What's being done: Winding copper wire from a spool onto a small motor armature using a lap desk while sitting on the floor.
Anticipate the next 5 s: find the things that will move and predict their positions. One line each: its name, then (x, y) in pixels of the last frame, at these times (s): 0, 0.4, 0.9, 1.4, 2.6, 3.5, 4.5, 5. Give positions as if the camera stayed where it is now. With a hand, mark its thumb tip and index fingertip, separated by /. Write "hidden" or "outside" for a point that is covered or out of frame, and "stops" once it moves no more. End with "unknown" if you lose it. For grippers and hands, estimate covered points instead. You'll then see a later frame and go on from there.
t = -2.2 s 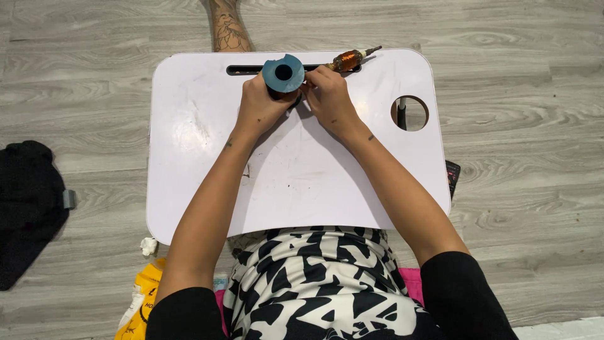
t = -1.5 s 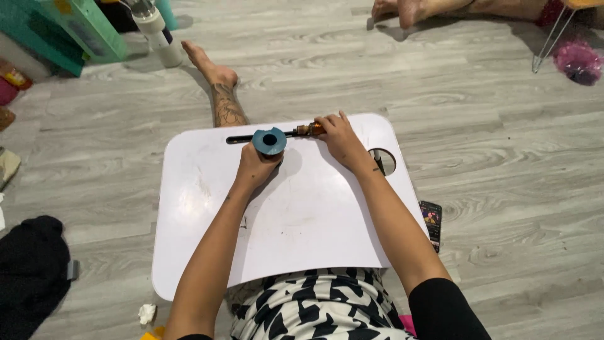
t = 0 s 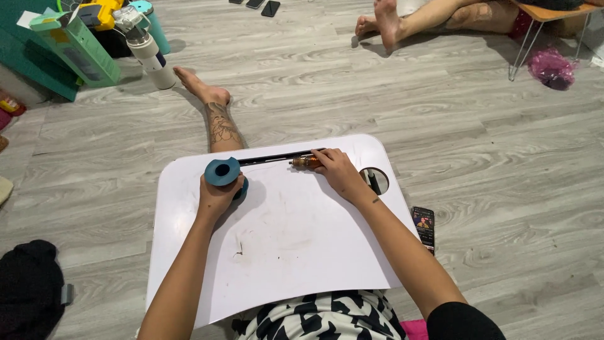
teal spool of copper wire: (225, 178) (219, 178) (128, 174) (14, 225) (14, 227) (219, 160) (254, 171) (255, 166)
small copper-wound motor armature: (312, 162) (325, 152) (340, 154) (372, 140) (381, 131) (294, 167) stops
left hand: (243, 177)/(237, 174) (240, 177)/(235, 174) (155, 173)/(143, 165) (27, 212)/(22, 214) (114, 155)/(120, 174) (242, 161)/(221, 168) (260, 200)/(250, 157) (253, 185)/(243, 156)
right hand: (313, 170)/(311, 149) (325, 161)/(325, 140) (346, 165)/(336, 143) (376, 149)/(374, 132) (380, 138)/(378, 122) (271, 169)/(266, 139) (267, 144)/(272, 140) (263, 147)/(265, 146)

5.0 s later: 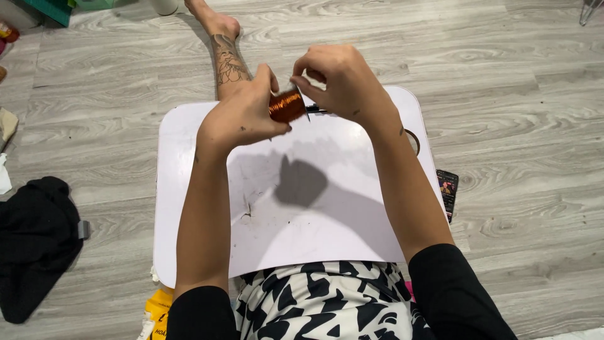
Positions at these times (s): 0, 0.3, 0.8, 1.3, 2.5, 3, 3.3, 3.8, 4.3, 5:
teal spool of copper wire: (285, 106) (256, 65) (276, 135) (262, 73) (264, 77) (293, 136) (283, 92) (281, 96) (291, 106) (269, 83)
left hand: (282, 128)/(271, 92) (268, 85)/(243, 49) (273, 159)/(264, 120) (274, 95)/(250, 76) (274, 97)/(251, 74) (293, 157)/(285, 116) (295, 109)/(268, 78) (281, 119)/(267, 77) (295, 125)/(274, 86) (268, 104)/(253, 61)
right hand: (297, 81)/(300, 79) (295, 93)/(295, 90) (293, 87)/(297, 82) (298, 100)/(298, 97) (306, 104)/(304, 99) (303, 86)/(309, 83) (302, 101)/(302, 98) (305, 108)/(301, 97) (301, 98)/(304, 95) (296, 96)/(297, 91)

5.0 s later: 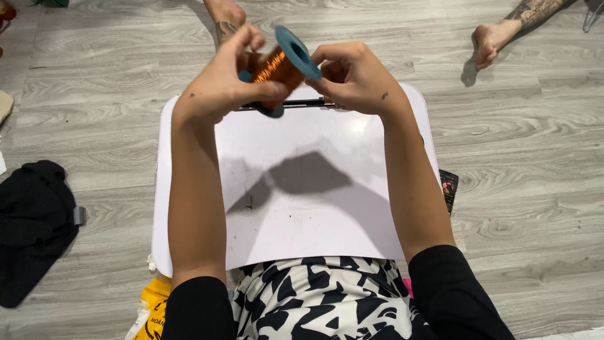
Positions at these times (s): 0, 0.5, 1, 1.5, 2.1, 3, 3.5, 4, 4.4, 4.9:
teal spool of copper wire: (279, 72) (303, 116) (293, 63) (295, 59) (296, 123) (300, 77) (301, 75) (295, 81) stops
left hand: (278, 93)/(264, 48) (301, 135)/(290, 91) (305, 78)/(279, 51) (302, 75)/(286, 43) (293, 136)/(297, 107) (307, 93)/(296, 87) (311, 75)/(308, 74) (309, 81)/(304, 77) (310, 94)/(305, 89) (310, 93)/(307, 87)
right hand: (306, 86)/(308, 81) (313, 78)/(317, 76) (317, 79)/(316, 75) (319, 82)/(321, 79) (316, 100)/(316, 100) (320, 93)/(323, 89) (322, 87)/(321, 81) (318, 86)/(315, 84) (318, 95)/(318, 94) (316, 95)/(318, 99)

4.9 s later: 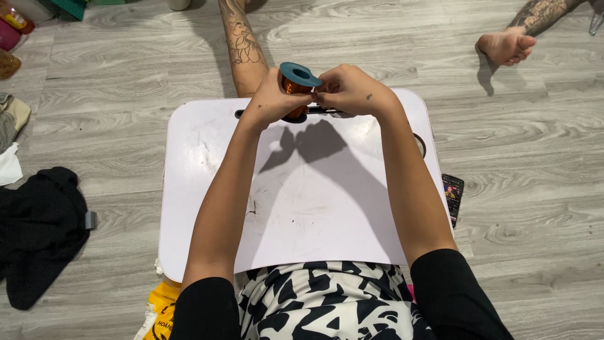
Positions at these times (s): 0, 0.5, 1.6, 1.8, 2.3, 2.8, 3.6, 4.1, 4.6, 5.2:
teal spool of copper wire: (296, 90) (296, 88) (103, 101) (26, 125) (6, 171) (198, 134) (279, 149) (278, 137) (289, 154) (278, 140)
small copper-wound motor armature: hidden hidden (369, 99) (378, 92) (347, 96) (340, 97) stops
left hand: (311, 98)/(308, 93) (309, 98)/(305, 91) (127, 98)/(103, 76) (42, 116)/(29, 106) (7, 151)/(8, 143) (227, 147)/(208, 135) (294, 169)/(285, 131) (293, 150)/(275, 127) (294, 169)/(291, 149) (288, 150)/(277, 135)
right hand: (317, 100)/(319, 103) (319, 97)/(317, 99) (365, 114)/(362, 91) (374, 106)/(372, 86) (344, 109)/(342, 93) (331, 111)/(318, 77) (305, 125)/(306, 128) (290, 139)/(291, 136) (308, 140)/(305, 145) (300, 150)/(301, 150)

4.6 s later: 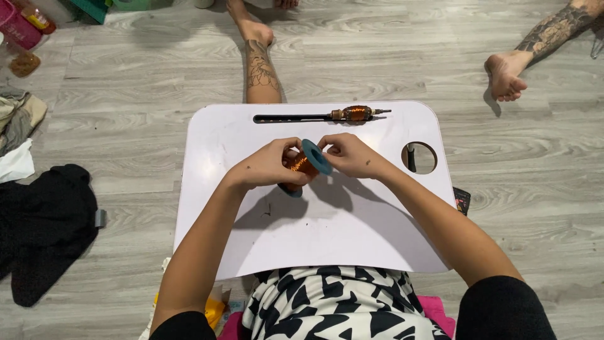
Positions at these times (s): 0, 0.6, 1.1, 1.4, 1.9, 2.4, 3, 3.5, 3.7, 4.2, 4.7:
teal spool of copper wire: (303, 165) (292, 151) (308, 182) (296, 158) (305, 180) (300, 155) (288, 146) (253, 125) (216, 116) (124, 120) (124, 118)
small copper-wound motor armature: (357, 113) (357, 113) (357, 113) (357, 113) (357, 113) (357, 113) (357, 113) (361, 132) (374, 127) (474, 93) (440, 86)
left hand: (308, 180)/(305, 161) (302, 162)/(291, 146) (312, 196)/(302, 170) (304, 169)/(287, 150) (309, 195)/(299, 166) (308, 164)/(298, 149) (300, 154)/(298, 143) (269, 132)/(259, 123) (235, 115)/(226, 113) (140, 108)/(127, 110) (142, 107)/(131, 114)
right hand: (321, 153)/(318, 157) (314, 162)/(315, 162) (315, 141)/(312, 142) (321, 165)/(316, 166) (321, 156)/(319, 155) (317, 164)/(318, 160) (337, 154)/(330, 150) (366, 139)/(354, 119) (374, 133)/(367, 108) (468, 94)/(469, 87) (433, 97)/(444, 75)

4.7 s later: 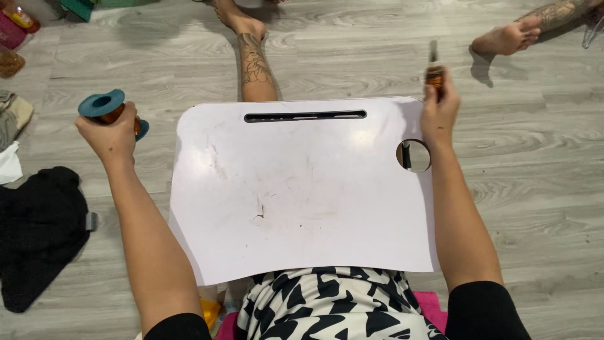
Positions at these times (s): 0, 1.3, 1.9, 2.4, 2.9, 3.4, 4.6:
teal spool of copper wire: (112, 114) (207, 115) (289, 151) (305, 183) (290, 143) (300, 173) (304, 178)
small copper-wound motor armature: (435, 79) (344, 111) stops
left hand: (131, 102)/(120, 109) (234, 116)/(215, 120) (299, 171)/(302, 151) (310, 197)/(302, 161) (301, 144)/(285, 135) (303, 179)/(302, 166) (306, 182)/(298, 160)
right hand: (428, 90)/(439, 68) (420, 90)/(400, 80) (310, 150)/(309, 150) (321, 143)/(319, 141) (314, 148)/(317, 148) stops

